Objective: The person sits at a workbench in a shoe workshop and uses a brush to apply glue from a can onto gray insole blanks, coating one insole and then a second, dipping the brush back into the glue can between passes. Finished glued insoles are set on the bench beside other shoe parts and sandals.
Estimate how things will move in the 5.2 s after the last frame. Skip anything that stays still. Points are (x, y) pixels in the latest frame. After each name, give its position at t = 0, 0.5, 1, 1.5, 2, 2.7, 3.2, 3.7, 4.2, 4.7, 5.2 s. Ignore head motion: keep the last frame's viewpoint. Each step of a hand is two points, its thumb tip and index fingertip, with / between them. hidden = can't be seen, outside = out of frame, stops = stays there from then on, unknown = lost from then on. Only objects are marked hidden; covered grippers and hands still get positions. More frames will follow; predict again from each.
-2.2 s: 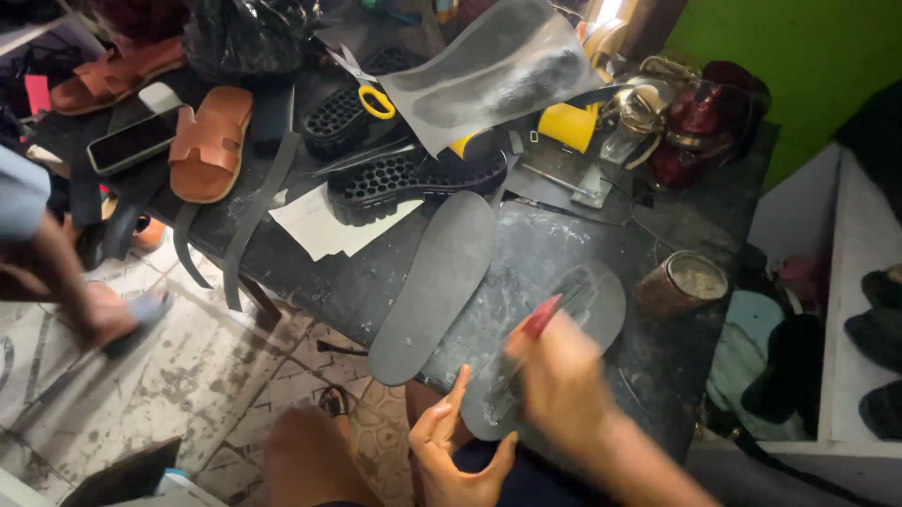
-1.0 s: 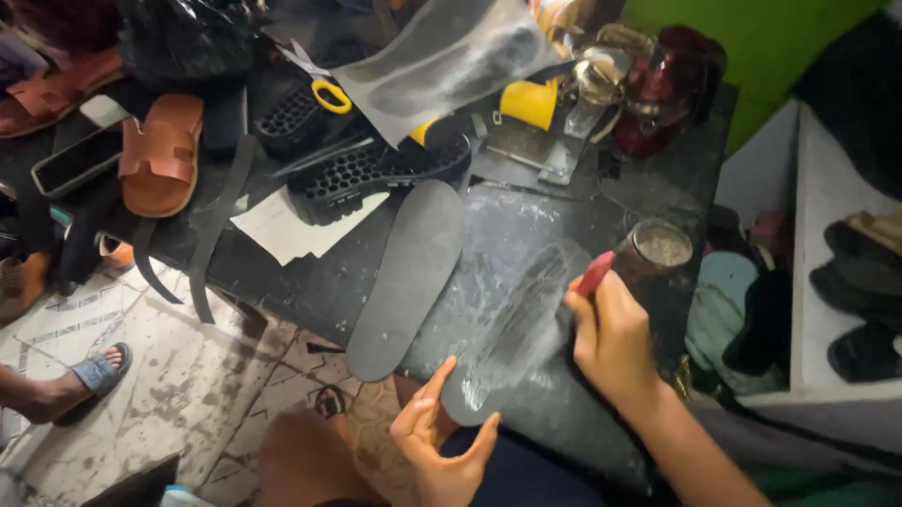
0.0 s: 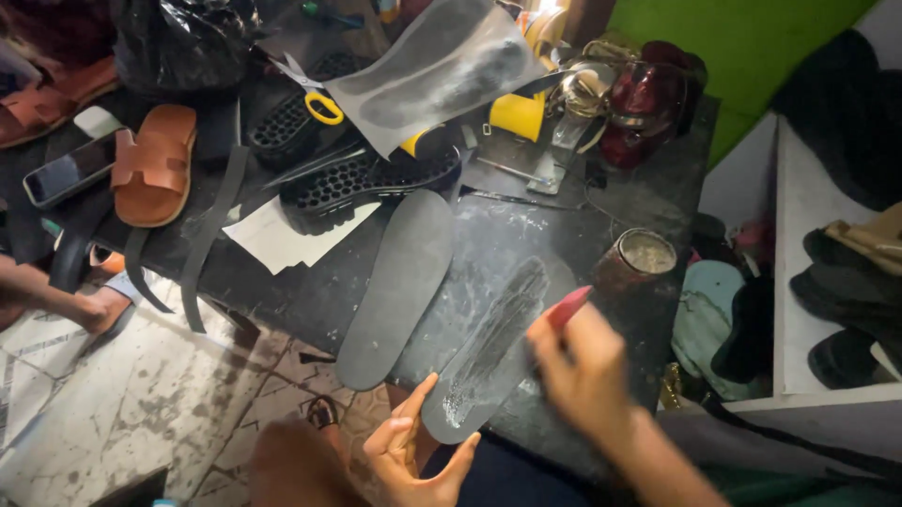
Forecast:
red-handled glue brush: (558, 315) (448, 374) (464, 357) (482, 277) (533, 223) (525, 211) (523, 205) (590, 197) (824, 247) (839, 260) outside
gray insole with glue streaks: (498, 348) (482, 334) (480, 333) (458, 352) (468, 343) (465, 344) (466, 340) (469, 336) (491, 315) stops
round metal glue can lid: (647, 252) (647, 252) (647, 252) (647, 252) (647, 252) (647, 252) (647, 252) (647, 252) (647, 252) (647, 252) (665, 246)
left hand: (477, 435)/(407, 417) (453, 429)/(386, 417) (449, 430)/(380, 419) (448, 427)/(377, 421) (443, 421)/(378, 419) (443, 426)/(379, 419) (443, 426)/(383, 420) (441, 423)/(380, 419) (489, 423)/(419, 398) (674, 279)/(672, 234) (669, 271)/(661, 250)
right hand: (537, 328)/(542, 327) (443, 384)/(450, 382) (471, 344)/(470, 348) (484, 271)/(490, 272) (513, 233)/(523, 233) (508, 220)/(524, 222) (503, 219)/(518, 219) (572, 211)/(581, 218) (829, 264)/(843, 245) (846, 257)/(876, 254) outside

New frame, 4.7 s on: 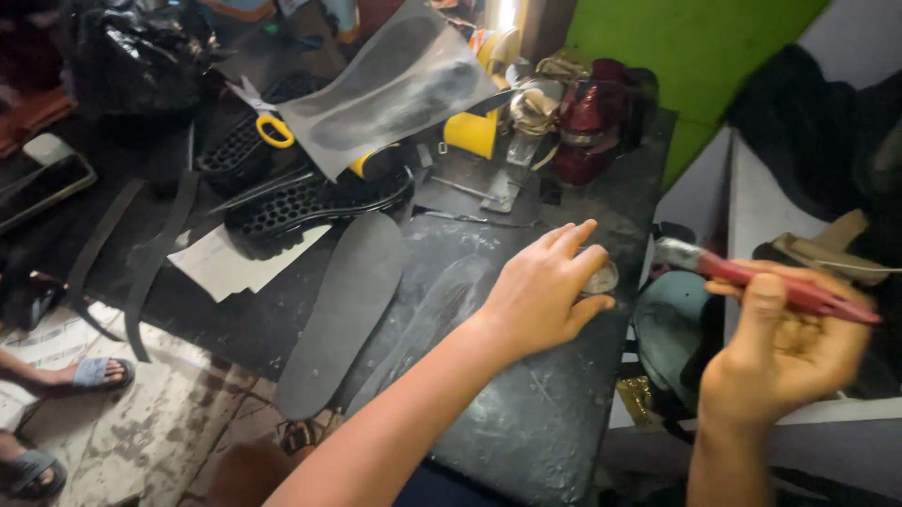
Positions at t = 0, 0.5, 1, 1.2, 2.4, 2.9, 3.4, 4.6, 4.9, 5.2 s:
red-handled glue brush: (761, 282) (819, 272) (639, 251) (614, 252) hidden (644, 235) (504, 230) (487, 231) (493, 266) (488, 232)
gray insole with glue streaks: (427, 332) (427, 332) (427, 332) (427, 332) (427, 332) (427, 332) (427, 332) (408, 355) stops
round metal glue can lid: (602, 276) (602, 266) (587, 239) (586, 240) (603, 265) (591, 269) stops
left hand: (608, 300)/(604, 254) (604, 291)/(597, 269) (584, 229)/(567, 238) (580, 228)/(565, 236) (606, 281)/(586, 269) (434, 336)/(427, 304) (355, 445)/(343, 429) (338, 434)/(358, 420) stops
right hand: (767, 279)/(796, 275) (825, 278)/(844, 278) (634, 243)/(644, 243) (602, 258)/(616, 253) outside/(876, 135) (684, 223)/(664, 240) (500, 229)/(510, 225) (474, 249)/(481, 240) (485, 284)/(485, 278) (474, 248)/(482, 241)

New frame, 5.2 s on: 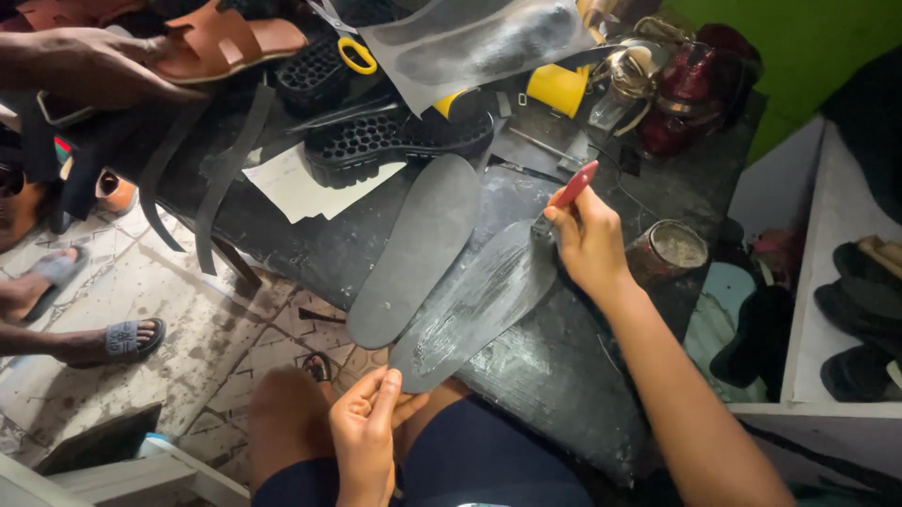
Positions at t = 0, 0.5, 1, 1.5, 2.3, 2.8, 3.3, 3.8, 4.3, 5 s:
red-handled glue brush: (568, 194) (631, 219) (583, 274) (533, 312) (543, 275) (479, 312) (474, 316) (538, 192) (565, 171) (509, 190)
gray insole with glue streaks: (476, 306) (476, 307) (475, 309) (476, 307) (478, 307) (485, 298) (491, 295) (481, 302) (488, 302) (481, 299)
left hand: (394, 377)/(409, 367) (394, 380)/(407, 368) (392, 377)/(410, 369) (395, 379)/(410, 369) (408, 382)/(426, 370) (408, 379)/(429, 368) (412, 379)/(428, 370) (412, 381)/(430, 369) stops
right hand: (550, 209)/(558, 203) (597, 221)/(599, 214) (561, 279)/(559, 279) (522, 311)/(527, 309) (514, 292)/(513, 300) (472, 310)/(482, 311) (465, 318)/(474, 314) (520, 201)/(532, 203) (547, 177)/(559, 180) (494, 209)/(500, 207)

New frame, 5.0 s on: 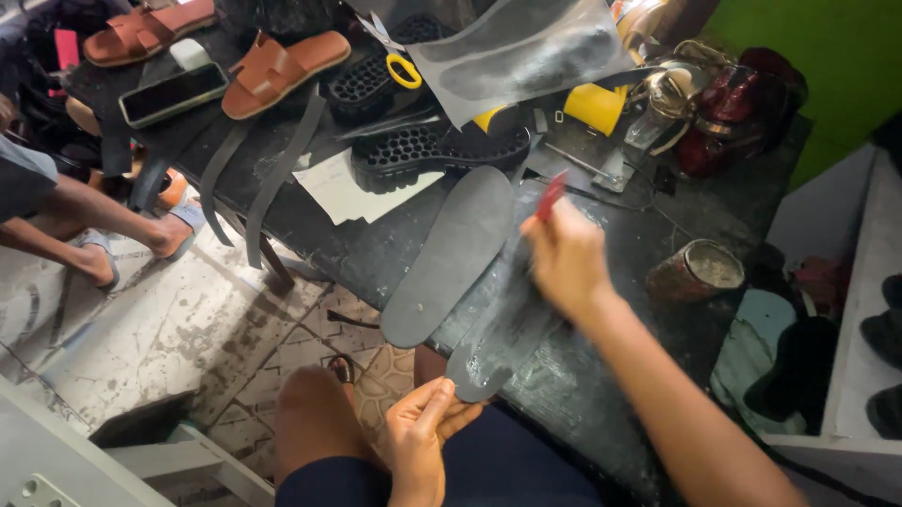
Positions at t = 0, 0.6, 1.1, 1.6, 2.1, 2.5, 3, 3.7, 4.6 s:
red-handled glue brush: (545, 206) (500, 310) (527, 272) (509, 344) (544, 325) (517, 347) (532, 291) (874, 295) outside
gray insole with glue streaks: (513, 310) (530, 305) (513, 313) (530, 305) (522, 307) (521, 306) (512, 309) (569, 293) (567, 281)
round metal glue can lid: (713, 263) (713, 263) (713, 263) (713, 263) (713, 263) (713, 263) (713, 263) (713, 263) (739, 259)
left hand: (445, 386)/(465, 382) (445, 383)/(465, 382) (443, 382)/(461, 384) (440, 381)/(462, 378) (439, 384)/(458, 380) (441, 386)/(458, 381) (443, 390)/(458, 380) (535, 364)/(524, 390) (743, 280)/(736, 267)
right hand: (530, 224)/(536, 222) (479, 331)/(485, 325) (508, 285)/(513, 288) (507, 345)/(513, 343) (525, 333)/(528, 335) (518, 351)/(523, 344) (517, 309)/(524, 304) (816, 286)/(844, 283) outside

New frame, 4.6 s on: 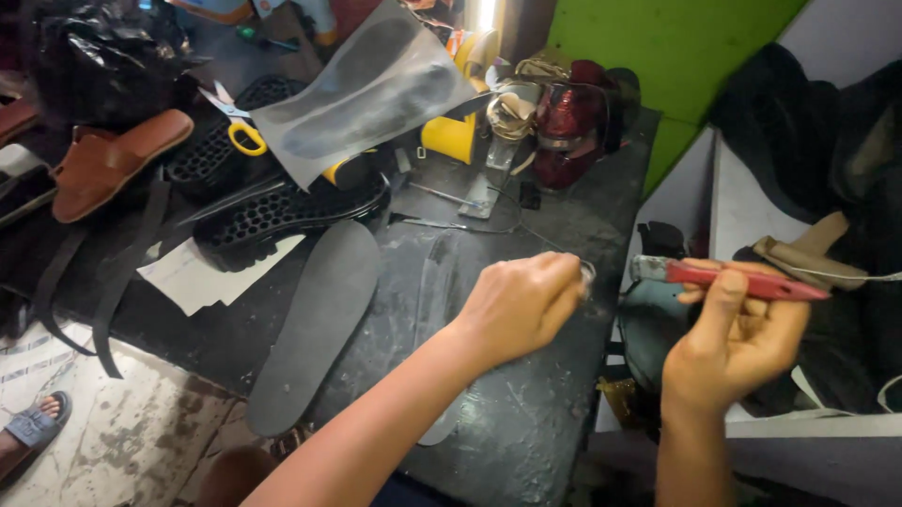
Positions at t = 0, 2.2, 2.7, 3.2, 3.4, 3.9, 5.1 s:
red-handled glue brush: (729, 279) hidden (482, 378) (399, 396) (419, 354) (395, 365) (399, 419)
left hand: (583, 296)/(577, 284) (534, 262)/(539, 245) (410, 456)/(353, 407) (426, 444)/(358, 414) (426, 442)/(357, 420) (427, 442)/(350, 413) (426, 449)/(358, 426)

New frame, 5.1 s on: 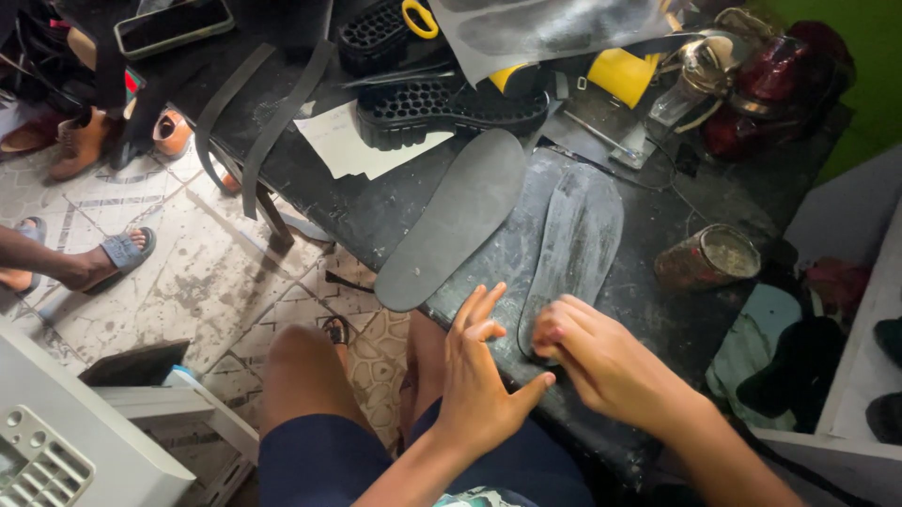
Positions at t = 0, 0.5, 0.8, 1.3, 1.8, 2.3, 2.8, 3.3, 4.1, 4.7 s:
red-handled glue brush: (548, 334) (564, 351) (595, 342) (587, 357) (617, 338) (611, 340) (669, 253) (624, 228) (580, 317) (565, 287)
left hand: (547, 372)/(498, 329) (550, 391)/(502, 338) (546, 390)/(503, 337) (545, 388)/(501, 335) (546, 387)/(502, 336) (546, 387)/(504, 338) (546, 390)/(503, 340) (549, 388)/(508, 337) stops
right hand: (548, 363)/(546, 352) (560, 367)/(556, 355) (584, 360)/(579, 350) (577, 365)/(567, 353) (594, 356)/(586, 347) (599, 345)/(593, 340) (636, 264)/(632, 254) (613, 245)/(613, 229) (572, 328)/(564, 315) (564, 299)/(553, 289)

